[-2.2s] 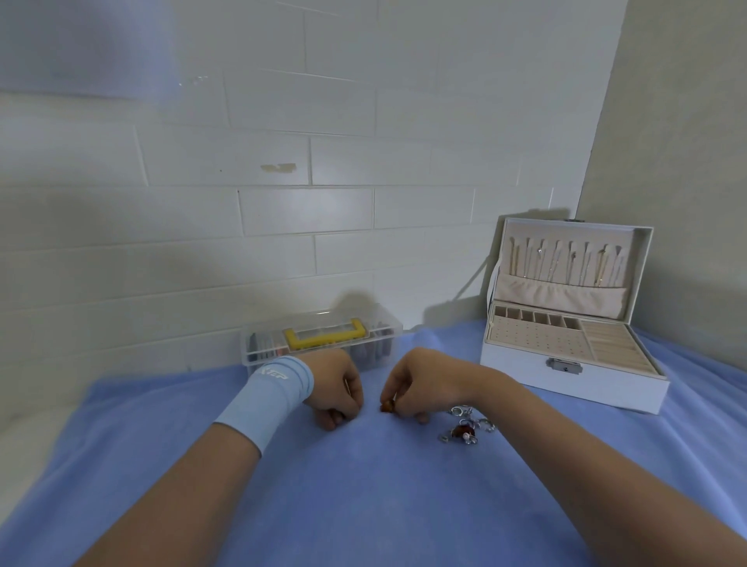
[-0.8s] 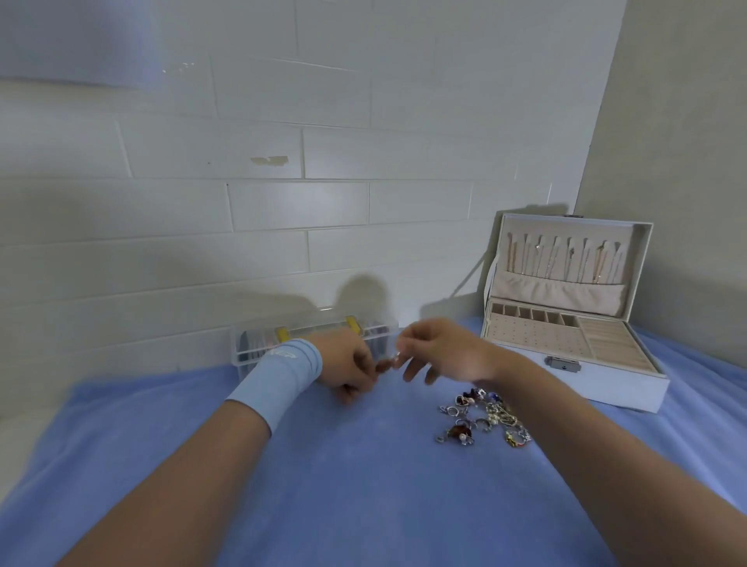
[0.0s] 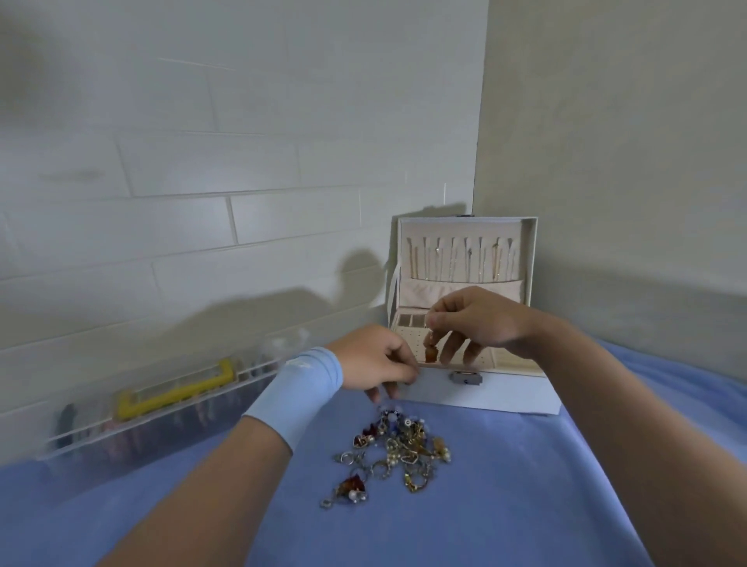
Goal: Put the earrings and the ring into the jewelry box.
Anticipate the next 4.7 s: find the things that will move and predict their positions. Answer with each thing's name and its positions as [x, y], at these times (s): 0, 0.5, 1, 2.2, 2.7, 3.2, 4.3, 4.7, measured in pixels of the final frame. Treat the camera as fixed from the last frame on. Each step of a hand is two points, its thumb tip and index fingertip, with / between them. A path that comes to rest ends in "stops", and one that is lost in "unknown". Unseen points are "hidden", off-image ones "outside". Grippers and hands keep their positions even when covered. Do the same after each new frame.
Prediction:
amber drop earring: [431, 353] [423, 312] [424, 323] hidden hidden hidden hidden hidden
left hand: [414, 373]/[416, 375] [411, 294]/[413, 299] [409, 297]/[411, 302] [392, 296]/[394, 305] [437, 417]/[449, 410] [418, 356]/[417, 368] [386, 309]/[384, 314] [395, 308]/[390, 322]
right hand: [426, 318]/[428, 335] [424, 283]/[425, 295] [422, 313]/[431, 318] [400, 289]/[398, 293] [428, 322]/[427, 327] [408, 336]/[408, 341] [394, 323]/[396, 312] [390, 320]/[397, 312]

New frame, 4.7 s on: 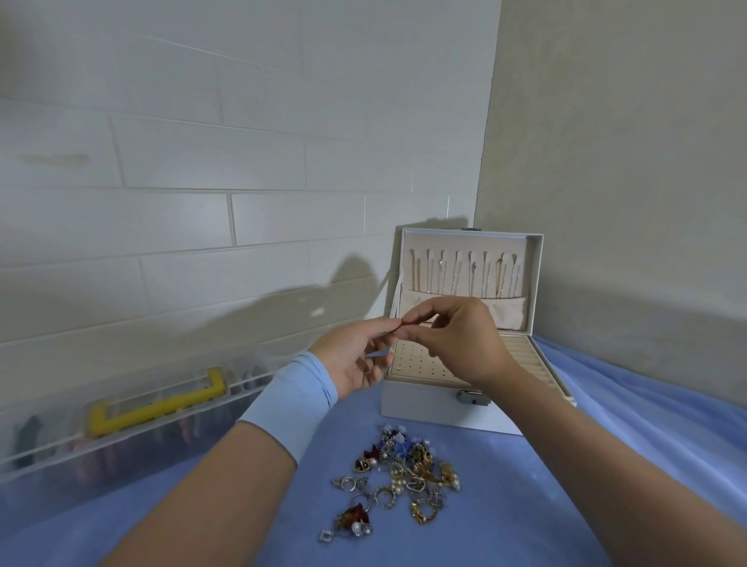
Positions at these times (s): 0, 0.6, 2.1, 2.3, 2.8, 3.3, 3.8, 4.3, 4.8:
thin metal ring: hidden hidden hidden hidden [375, 436] [414, 360] [462, 344] [500, 331] hidden
small metal stud earring: hidden hidden hidden hidden [355, 419] [391, 350] hidden hidden hidden
left hand: [401, 321]/[396, 335] [392, 362]/[393, 354] [344, 485]/[352, 475] [349, 475]/[357, 471] [354, 411]/[357, 426] [392, 344]/[393, 357] [437, 305]/[434, 308] [470, 307]/[471, 310] [475, 330]/[474, 331]
right hand: [397, 334]/[405, 325] [404, 350]/[399, 351] [366, 499]/[347, 496] [366, 514]/[350, 501] [378, 434]/[372, 431] [411, 352]/[406, 355] [433, 310]/[433, 308] [499, 329]/[501, 329] [506, 347]/[505, 345]

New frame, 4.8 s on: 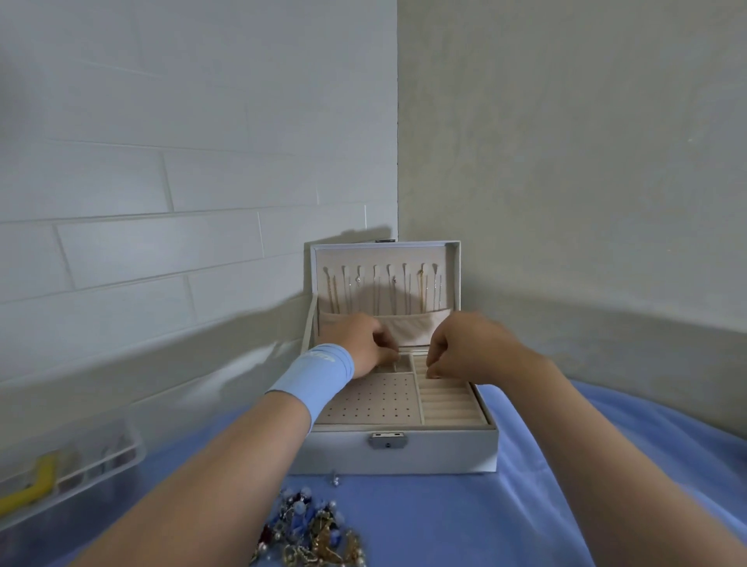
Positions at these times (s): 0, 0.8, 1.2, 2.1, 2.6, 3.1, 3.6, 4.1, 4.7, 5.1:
silver crystal stud earring: [335, 480] [335, 480] [335, 480] hidden hidden hidden [270, 405] [251, 382] stops
left hand: [397, 353]/[396, 353] [401, 372]/[411, 376] [335, 410]/[332, 416] [283, 494]/[287, 487] [284, 496]/[290, 486] [262, 446]/[276, 435] [259, 403]/[274, 402] [244, 383]/[257, 376] [246, 389]/[257, 388] [247, 385]/[261, 386]
right hand: [430, 369]/[429, 367] [432, 368]/[424, 375] [341, 430]/[339, 428] [309, 434]/[313, 432] [313, 412]/[308, 394] [314, 378]/[307, 378] [310, 379]/[306, 378] [298, 388]/[311, 388] [310, 383]/[320, 385] [302, 390]/[306, 395]

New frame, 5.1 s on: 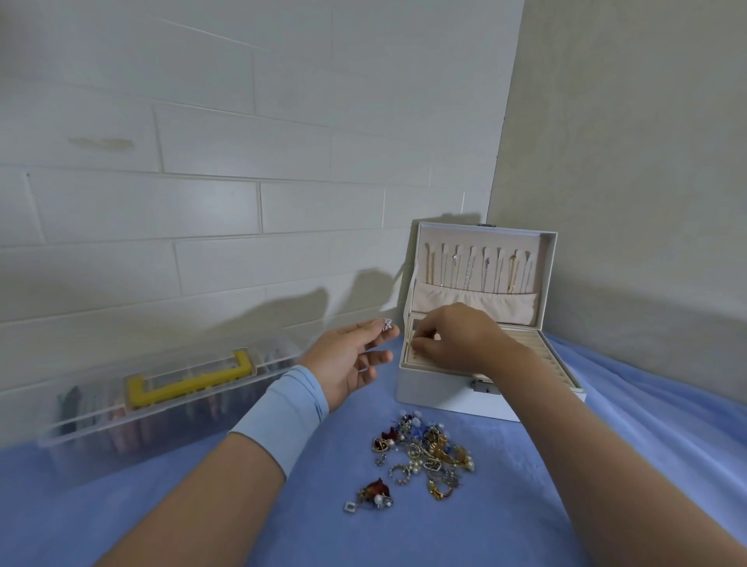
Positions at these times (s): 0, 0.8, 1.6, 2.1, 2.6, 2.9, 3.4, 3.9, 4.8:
amber drop earring: [375, 490] [375, 490] [375, 490] [368, 502] [356, 486] [383, 399] [387, 340] [444, 284] [421, 327]
silver crystal stud earring: [388, 324] hidden [391, 300] [419, 314] hidden hidden hidden [417, 335] [417, 335]
red earring with pearl: [389, 436] [389, 436] [389, 436] [389, 436] [389, 436] [389, 436] [389, 436] [390, 437] [385, 403]
left hand: [384, 322]/[393, 325] [398, 350]/[402, 356] [390, 306]/[397, 309] [393, 493]/[402, 490] [370, 472]/[373, 468] [391, 387]/[390, 387] [390, 322]/[378, 322] [390, 450]/[389, 436] [383, 402]/[375, 404]
right hand: [414, 338]/[414, 343] [421, 319]/[426, 326] [395, 306]/[392, 301] [421, 321]/[426, 320] [418, 322]/[416, 326] [417, 327]/[415, 331] [389, 343]/[386, 332] [451, 286]/[440, 288] [416, 319]/[428, 323]

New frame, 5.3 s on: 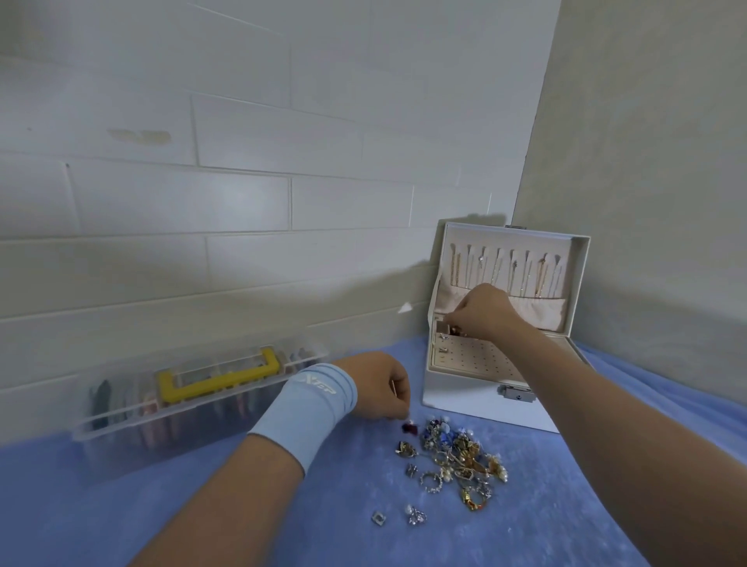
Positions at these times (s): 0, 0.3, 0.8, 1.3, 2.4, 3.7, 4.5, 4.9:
red earring with pearl: [410, 428] [418, 434] [414, 425] [420, 347] [459, 328] hidden hidden [459, 349]
small dark red earring: hidden hidden hidden hidden hidden hidden [423, 353] [446, 330]
heart-shaped dangling earring: [405, 449] [405, 449] [405, 449] [405, 449] [401, 426] [398, 437] [398, 437] [400, 430]
left hand: [409, 407]/[405, 406] [419, 441]/[417, 427] [414, 418]/[413, 417] [418, 344]/[422, 347] [400, 422]/[407, 417] [406, 395]/[406, 394] [404, 400]/[410, 398] [400, 428]/[397, 421]
right hand: [446, 320]/[461, 326] [455, 327]/[455, 330] [459, 323]/[451, 332] [423, 356]/[419, 343] [463, 335]/[462, 333] [443, 331]/[435, 330] [427, 353]/[434, 354] [451, 334]/[444, 330]

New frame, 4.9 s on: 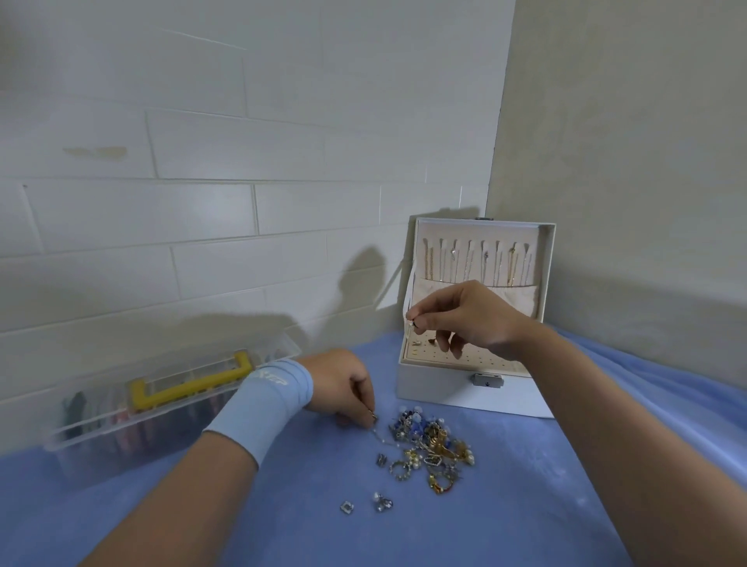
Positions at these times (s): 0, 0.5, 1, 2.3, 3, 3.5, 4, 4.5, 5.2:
small dark red earring: [413, 323] [471, 306] hidden hidden [456, 337] stops
heart-shaped dangling earring: [372, 422] [437, 302] hidden hidden hidden hidden hidden hidden hidden
blue and silver beaded earring: [407, 419] [407, 419] [407, 419] [407, 419] [407, 419] [407, 419] [407, 419] [407, 419] [395, 387]
left hand: [372, 420]/[369, 414] [429, 298]/[431, 296] [452, 298]/[455, 296] [455, 317]/[458, 316] [442, 324]/[435, 317] [446, 309]/[450, 310] [395, 381]/[396, 385] [399, 398]/[398, 400] [385, 372]/[402, 372]
right hand: [418, 327]/[411, 322] [474, 303]/[473, 309] [461, 328]/[459, 327] [458, 331]/[451, 335] [471, 317]/[465, 323] [458, 321]/[451, 324] [421, 377]/[410, 382] [419, 393]/[406, 384] [428, 410]/[415, 415]

